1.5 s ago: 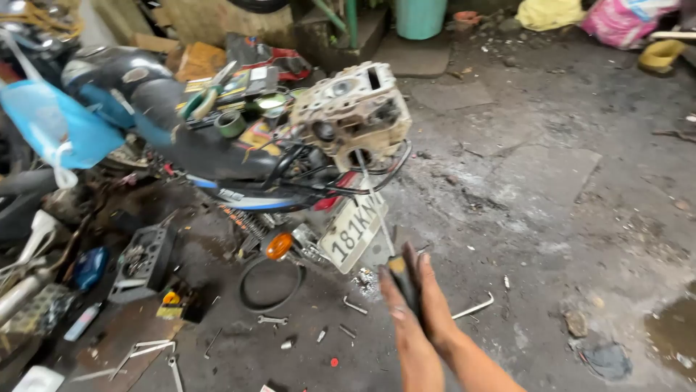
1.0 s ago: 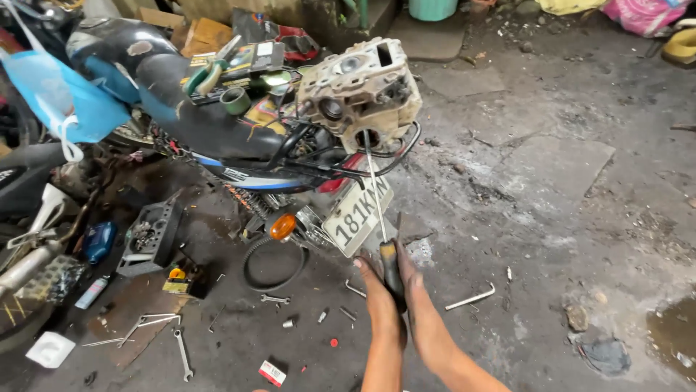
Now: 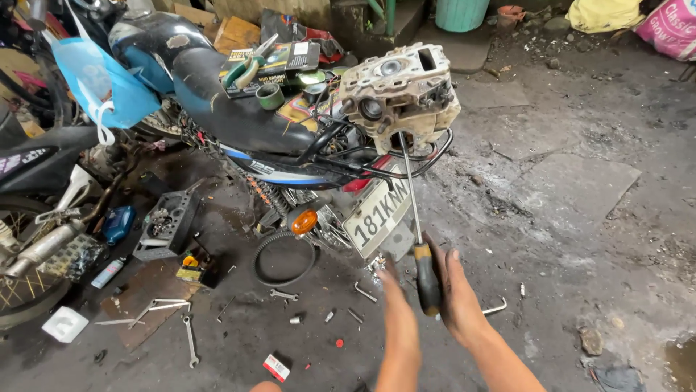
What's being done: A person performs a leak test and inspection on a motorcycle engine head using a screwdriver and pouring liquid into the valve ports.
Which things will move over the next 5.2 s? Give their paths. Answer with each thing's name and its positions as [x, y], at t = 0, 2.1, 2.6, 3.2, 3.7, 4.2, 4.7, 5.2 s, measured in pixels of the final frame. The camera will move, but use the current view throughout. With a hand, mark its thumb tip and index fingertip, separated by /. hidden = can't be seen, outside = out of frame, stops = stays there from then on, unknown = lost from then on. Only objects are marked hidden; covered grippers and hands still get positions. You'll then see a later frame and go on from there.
left hand: [380, 271]/[386, 256] [392, 364]/[378, 345] [347, 384]/[333, 361] [416, 270]/[394, 233] [409, 266]/[407, 247] [383, 255]/[402, 252] [411, 279]/[422, 258] [384, 235]/[424, 242]
right hand: [455, 250]/[424, 234] [396, 283]/[396, 249] [394, 282]/[392, 253] [457, 240]/[441, 219] [438, 272]/[426, 236] [435, 271]/[423, 239] [463, 257]/[443, 230] [459, 240]/[463, 205]

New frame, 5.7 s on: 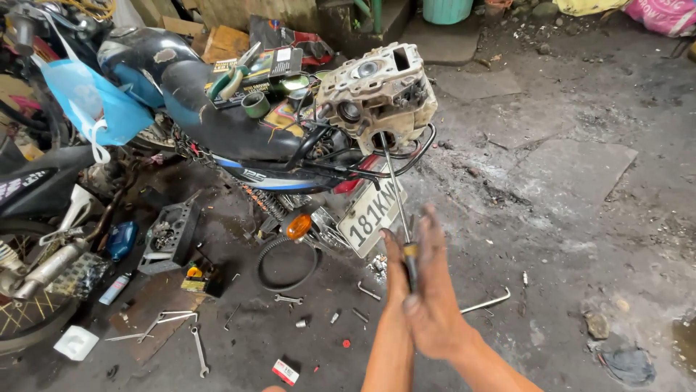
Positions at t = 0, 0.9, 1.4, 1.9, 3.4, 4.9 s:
long screwdriver with black and yellow handle: [410, 249] [418, 253] [424, 243] [420, 247] [433, 249] [432, 238]
left hand: [386, 239]/[419, 215] [384, 270]/[402, 242] unknown
right hand: [399, 301]/[411, 227] [404, 267]/[421, 219] [407, 257]/[404, 246] [409, 256]/[401, 239] [411, 332]/[409, 334] [434, 326]/[431, 323]

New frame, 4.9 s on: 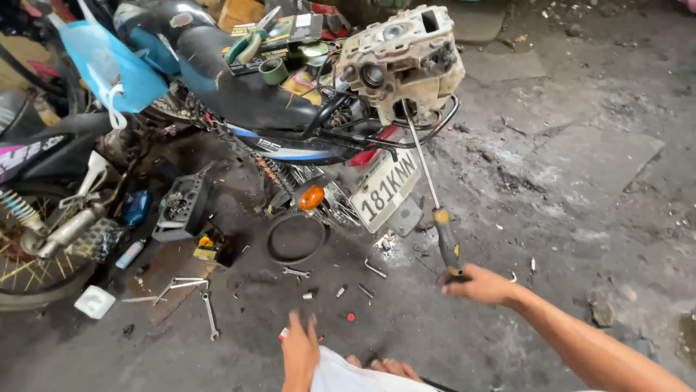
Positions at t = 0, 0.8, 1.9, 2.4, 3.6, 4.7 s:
long screwdriver with black and yellow handle: [440, 216] [444, 224] [435, 217] [435, 218] [433, 224] [423, 219]
left hand: [308, 300]/[296, 293] [340, 386]/[321, 373] [415, 181]/[429, 191] [399, 201]/[416, 197] [405, 220]/[442, 216] [404, 204]/[395, 183]
right hand: [436, 300]/[433, 298] [407, 356]/[407, 360] [436, 223]/[427, 213] [445, 241]/[441, 206] [446, 250]/[436, 209] [437, 226]/[440, 190]

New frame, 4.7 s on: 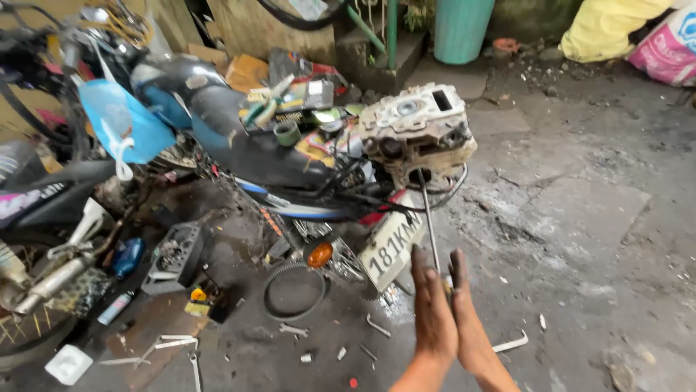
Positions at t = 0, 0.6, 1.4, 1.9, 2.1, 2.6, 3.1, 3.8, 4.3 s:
long screwdriver with black and yellow handle: [443, 283] [447, 285] [451, 256] [445, 256] [446, 271] [452, 277] [455, 279] [461, 285] [454, 286]
left hand: [429, 273]/[414, 248] [429, 280]/[423, 262] [429, 249]/[467, 258] [412, 248]/[417, 253] [415, 251]/[408, 250] [429, 272]/[419, 267] [426, 281]/[462, 291] [429, 292]/[468, 295] [443, 303]/[466, 291]
right hand: [467, 297]/[463, 257] [487, 308]/[459, 267] [466, 289]/[451, 259] [461, 256]/[430, 254] [463, 265]/[415, 266] [474, 273]/[441, 268] [486, 330]/[446, 295] [476, 316]/[467, 279] [470, 320]/[468, 280]

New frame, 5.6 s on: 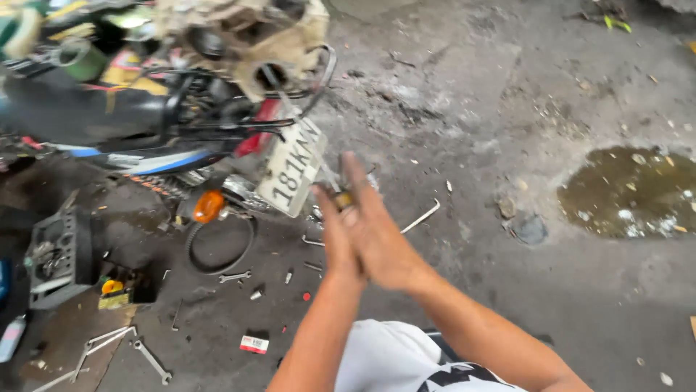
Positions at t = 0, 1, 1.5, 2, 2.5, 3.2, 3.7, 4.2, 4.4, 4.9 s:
long screwdriver with black and yellow handle: [344, 200] [333, 204] [326, 194] [339, 202] [328, 205] [325, 208] [318, 190] [346, 199] [337, 197] [344, 202]
left hand: [315, 177]/[351, 183] [313, 204]/[349, 195] [308, 200]/[346, 189] [313, 202]/[340, 192] [302, 201]/[299, 190] [267, 130]/[269, 136] [278, 114]/[270, 113] [285, 154]/[279, 151] [292, 123]/[292, 132] [288, 194]/[337, 159]
right hand: [337, 209]/[344, 159] [362, 192]/[348, 166] [348, 218]/[335, 181] [350, 216]/[343, 181] [333, 208]/[317, 196] [300, 183]/[307, 175] [295, 163]/[287, 158] [314, 167]/[318, 159] [317, 182]/[312, 169] [340, 206]/[343, 148]

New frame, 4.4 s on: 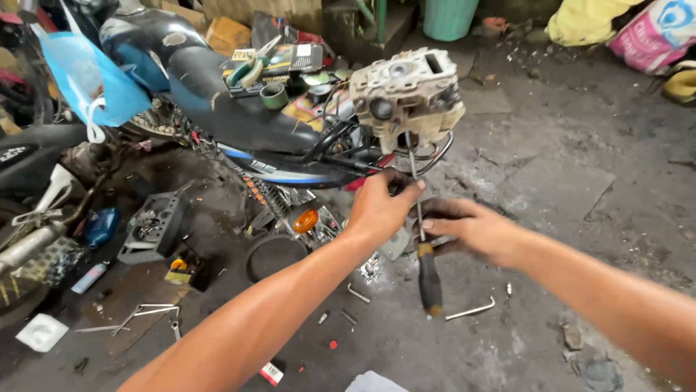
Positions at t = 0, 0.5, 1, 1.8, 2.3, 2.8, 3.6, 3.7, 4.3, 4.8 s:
left hand: [416, 180]/[409, 187] [390, 231]/[433, 219] [399, 219]/[431, 237] [410, 249]/[425, 254] [416, 263]/[438, 251] [391, 244]/[378, 238] [424, 276]/[419, 260] [405, 257]/[433, 258] [430, 276]/[443, 254] [423, 257]/[442, 263]
right hand: [414, 230]/[409, 220] [431, 252]/[444, 211] [426, 257]/[434, 210] [444, 252]/[435, 239] [436, 236]/[419, 226] [423, 262]/[416, 247] [453, 241]/[430, 246] [452, 258]/[429, 248] [452, 235]/[423, 252] [451, 242]/[424, 261]

